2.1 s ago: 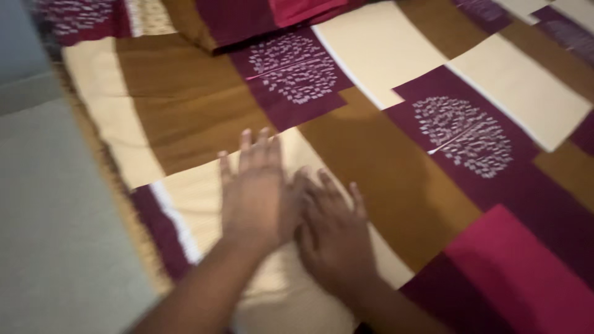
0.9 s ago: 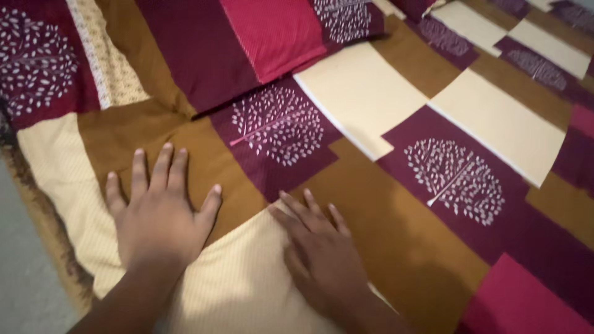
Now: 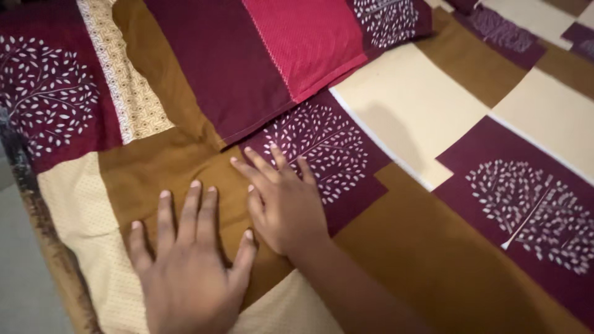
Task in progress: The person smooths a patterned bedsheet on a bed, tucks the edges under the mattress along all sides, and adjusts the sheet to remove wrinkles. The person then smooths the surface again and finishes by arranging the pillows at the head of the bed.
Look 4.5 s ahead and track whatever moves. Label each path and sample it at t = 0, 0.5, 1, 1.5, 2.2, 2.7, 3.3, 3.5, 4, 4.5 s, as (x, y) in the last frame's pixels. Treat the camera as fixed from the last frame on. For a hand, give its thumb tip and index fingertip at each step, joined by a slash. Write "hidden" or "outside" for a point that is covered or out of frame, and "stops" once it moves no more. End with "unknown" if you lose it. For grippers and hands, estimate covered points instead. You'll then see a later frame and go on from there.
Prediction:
maroon, brown and cream patterned bedsheet: (362, 204) (365, 201) (341, 202) (257, 206) (236, 233) (176, 224) (160, 225) (111, 200) (75, 142) (48, 125)
left hand: (249, 236)/(211, 187) (233, 171)/(202, 124) (178, 156)/(139, 116) (59, 119)/(26, 135) (135, 140)/(127, 100) (36, 107)/outside (6, 124)/(46, 135) outside (11, 36)/outside outside
right hand: (254, 186)/(239, 156) (253, 202)/(238, 170) (258, 194)/(243, 164) (259, 205)/(243, 173) (231, 212)/(214, 190) (219, 242)/(203, 205) (219, 236)/(206, 232) (135, 219)/(128, 208) (47, 163)/(35, 121) (83, 194)/(69, 148)

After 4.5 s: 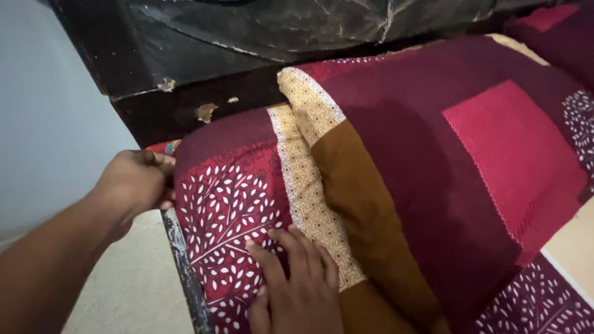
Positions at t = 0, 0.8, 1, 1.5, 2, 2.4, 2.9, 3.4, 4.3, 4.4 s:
maroon, brown and cream patterned bedsheet: (260, 227) (276, 237) (270, 241) (344, 311) outside stops
left hand: (171, 161)/(177, 174) (186, 161)/(163, 160) (190, 166)/(167, 167) (251, 194)/(210, 157) (290, 204)/(172, 114) unknown
right hand: (263, 293)/(257, 242) (276, 284)/(273, 242) (269, 286)/(266, 244) (260, 277)/(266, 253) outside/(379, 259) unknown

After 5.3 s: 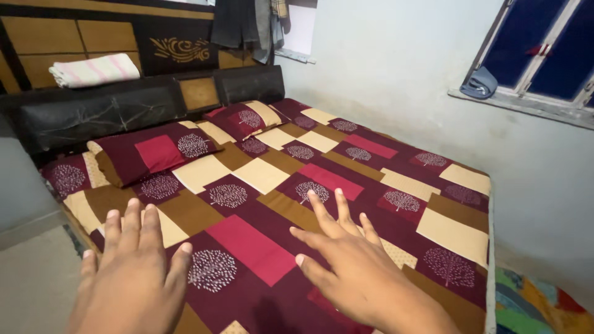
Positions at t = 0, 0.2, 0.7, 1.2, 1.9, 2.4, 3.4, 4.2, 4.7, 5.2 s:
left hand: (182, 243)/(143, 200) (211, 259)/(162, 215) outside/(234, 300) outside outside outside outside outside outside outside
right hand: (301, 262)/(298, 236) (342, 270)/(330, 243) outside outside outside outside outside outside outside outside

